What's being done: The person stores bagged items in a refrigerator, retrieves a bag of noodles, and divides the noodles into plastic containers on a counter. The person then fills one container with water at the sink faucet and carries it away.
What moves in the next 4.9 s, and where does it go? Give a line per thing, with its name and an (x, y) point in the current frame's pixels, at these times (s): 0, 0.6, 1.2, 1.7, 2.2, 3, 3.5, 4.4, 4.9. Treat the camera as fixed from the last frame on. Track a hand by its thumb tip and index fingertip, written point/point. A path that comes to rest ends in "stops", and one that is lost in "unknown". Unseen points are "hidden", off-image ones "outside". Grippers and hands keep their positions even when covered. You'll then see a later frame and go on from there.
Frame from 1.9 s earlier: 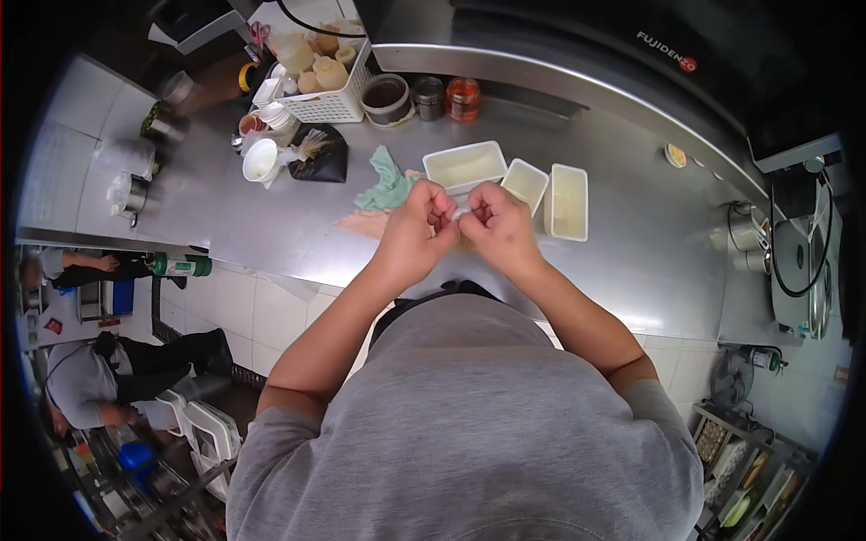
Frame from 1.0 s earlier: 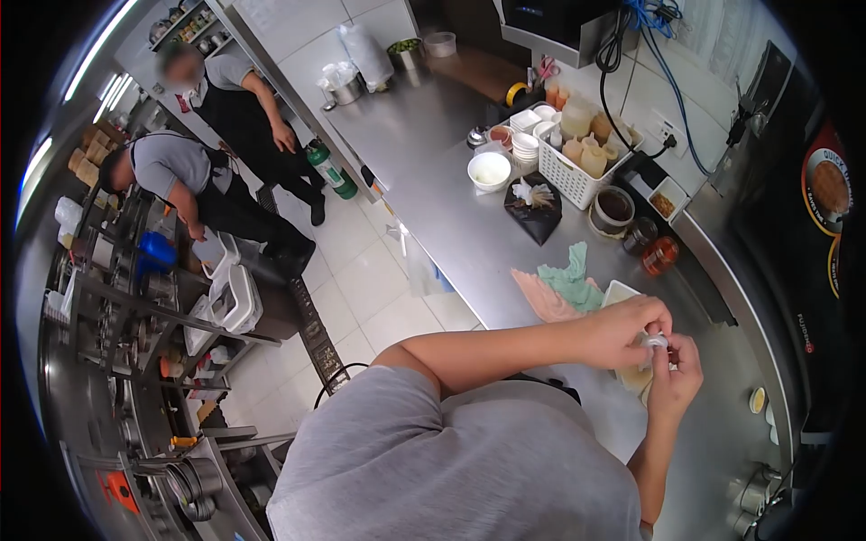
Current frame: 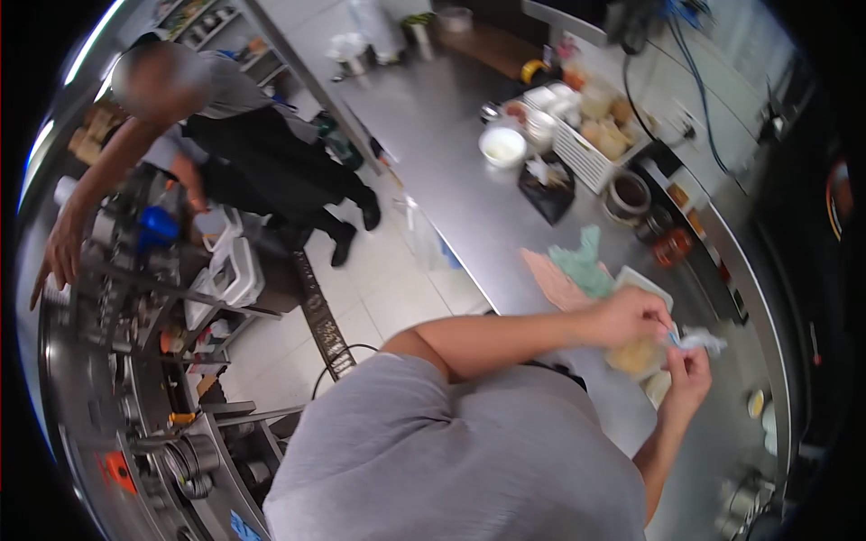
clear plastic bag: (644, 350) (670, 356) hidden hidden (601, 373) (596, 346) (601, 342) (637, 321) (629, 305)
bundle of yellow noodles: (631, 356) (652, 362) hidden hidden (601, 364) (597, 333) (595, 332) (624, 311) (617, 298)
left hand: (661, 340)/(662, 331) (665, 338)/(668, 335) (666, 380)/(660, 384) (628, 352)/(627, 354) (596, 344)/(621, 364) (607, 303)/(611, 317) (610, 310)/(623, 329) (617, 289)/(637, 297) (608, 282)/(622, 280)
right hand: (671, 350)/(677, 357) (665, 360)/(673, 353) (647, 422)/(643, 436) (616, 368)/(622, 375) (607, 400)/(619, 406) (591, 337)/(602, 342) (595, 337)/(601, 334) (613, 312)/(633, 290) (610, 299)/(626, 276)

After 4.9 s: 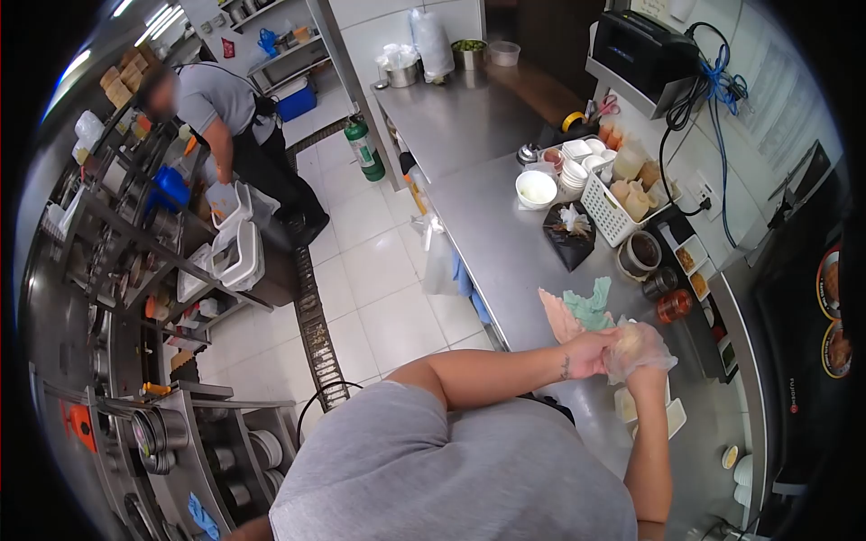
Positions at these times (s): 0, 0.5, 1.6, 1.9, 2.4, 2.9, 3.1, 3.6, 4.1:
clear plastic bag: (636, 352) (630, 347) (628, 352) (627, 367) (628, 375) (606, 355) (601, 364) (602, 335) (572, 307)
bundle of yellow noodles: (628, 345) (622, 337) (652, 356) (648, 368) (699, 385) (650, 393) (650, 393) (648, 393) (631, 389)
left hand: (619, 330)/(631, 330) (617, 311)/(636, 327) (613, 333)/(625, 345) (620, 354)/(630, 366) (614, 355)/(622, 368) (596, 351)/(602, 359) (601, 344)/(610, 354) (595, 323)/(608, 332) (572, 307)/(585, 315)
right hand: (622, 345)/(638, 326) (623, 337)/(634, 320) (643, 364)/(653, 348) (642, 376)/(651, 355) (695, 394)/(709, 378) (668, 395)/(676, 390) (663, 392)/(666, 384) (652, 392)/(659, 391) (628, 397)/(629, 393)

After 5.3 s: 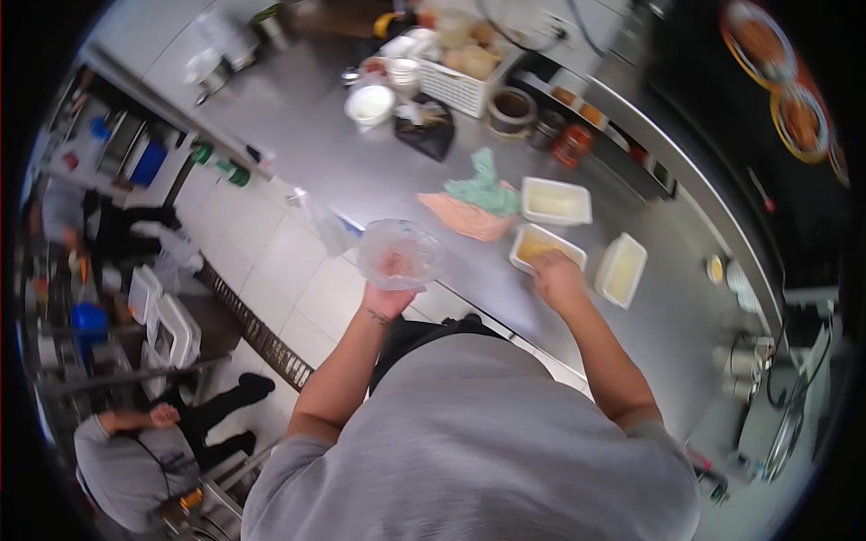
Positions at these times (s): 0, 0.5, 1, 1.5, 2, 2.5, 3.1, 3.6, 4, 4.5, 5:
clear plastic bag: (399, 254) (245, 242) (159, 249) (136, 300) (137, 345) (148, 317) (149, 321) (149, 321) (149, 321) hidden hidden
bundle of yellow noodles: (537, 249) (302, 194) (199, 174) (147, 186) (128, 217) (128, 223) (117, 249) (106, 261) (107, 255) (140, 188) (173, 122)
white rectangular plastic container: (547, 253) (219, 210) (149, 181) (117, 190) (104, 233) (108, 240) (90, 257) (85, 255) (85, 246) (121, 168) (146, 106)
left hand: (389, 249)/(408, 241) (236, 249)/(247, 238) (155, 261)/(170, 239) (147, 299)/(147, 289) (145, 346)/(146, 347) (155, 319)/(156, 319) (122, 273)/(131, 269) (103, 272)/(112, 265) (100, 260)/(111, 251) (133, 190)/(148, 184) (165, 125)/(184, 122)
right hand: (537, 271)/(537, 270) (311, 216)/(306, 210) (202, 184)/(200, 182) (150, 189)/(149, 190) (130, 219)/(129, 218) (129, 227)/(128, 226) (118, 250)/(116, 253) (103, 259)/(103, 262) (104, 249)/(102, 252) (141, 180)/(133, 181) (170, 109)/(169, 108)

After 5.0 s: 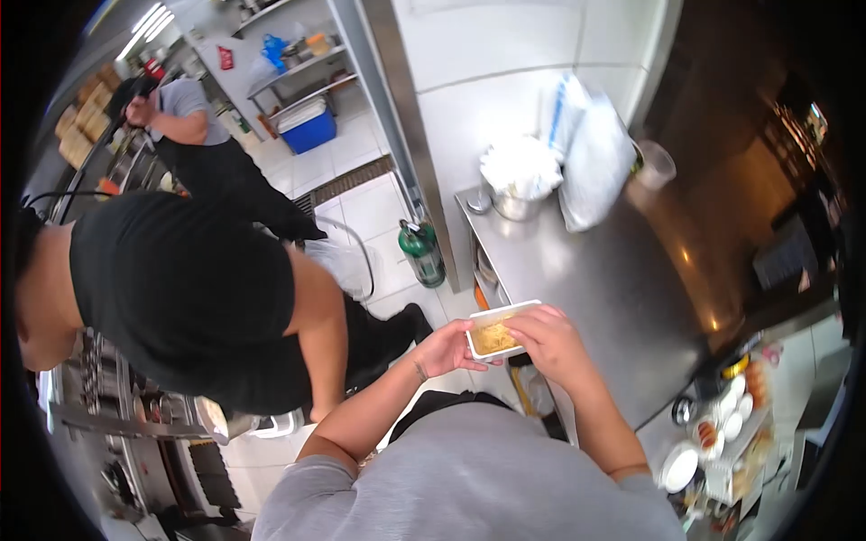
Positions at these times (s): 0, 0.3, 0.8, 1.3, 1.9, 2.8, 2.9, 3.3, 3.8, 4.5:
bundle of yellow noodles: (495, 337) (440, 261) (314, 179) (307, 104) (320, 71) (332, 41) (330, 40) (333, 29) (349, 19) (350, 27)
white rectangular plastic container: (503, 331) (443, 261) (315, 178) (307, 104) (321, 70) (332, 41) (331, 39) (333, 29) (348, 19) (348, 28)
left hand: (472, 318)/(498, 325) (416, 268)/(440, 270) (295, 181)/(315, 180) (290, 106)/(307, 109) (290, 54)/(292, 52) (262, 19)/(265, 16) (265, 20)/(268, 17) (268, 12)/(269, 9) (310, 57)/(310, 60) (330, 23)/(331, 25)
right hand: (518, 330)/(514, 322) (457, 273)/(456, 265) (374, 186)/(375, 187) (333, 117)/(335, 116) (322, 77)/(325, 70) (335, 44)/(337, 40) (334, 42)/(335, 38) (335, 31)/(337, 27) (352, 21)/(350, 17) (352, 27)/(350, 24)

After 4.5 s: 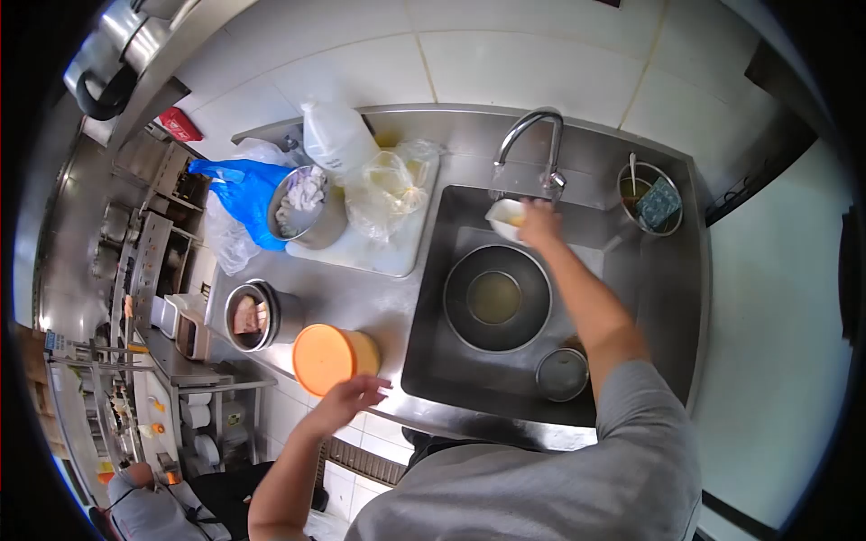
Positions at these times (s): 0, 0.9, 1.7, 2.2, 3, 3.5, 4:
bundle of yellow noodles: (517, 220) (481, 225) (445, 270) (371, 409) outside outside outside
white rectangular plastic container: (510, 219) (478, 216) (444, 266) (370, 406) outside outside outside
left hand: (380, 394)/(388, 383) (461, 206)/(478, 210) (419, 261)/(434, 257) (339, 407)/(360, 389) outside outside outside
right hand: (524, 234)/(527, 198) (487, 193)/(480, 190) (551, 197)/(555, 184) (562, 189)/(560, 187) outside outside outside

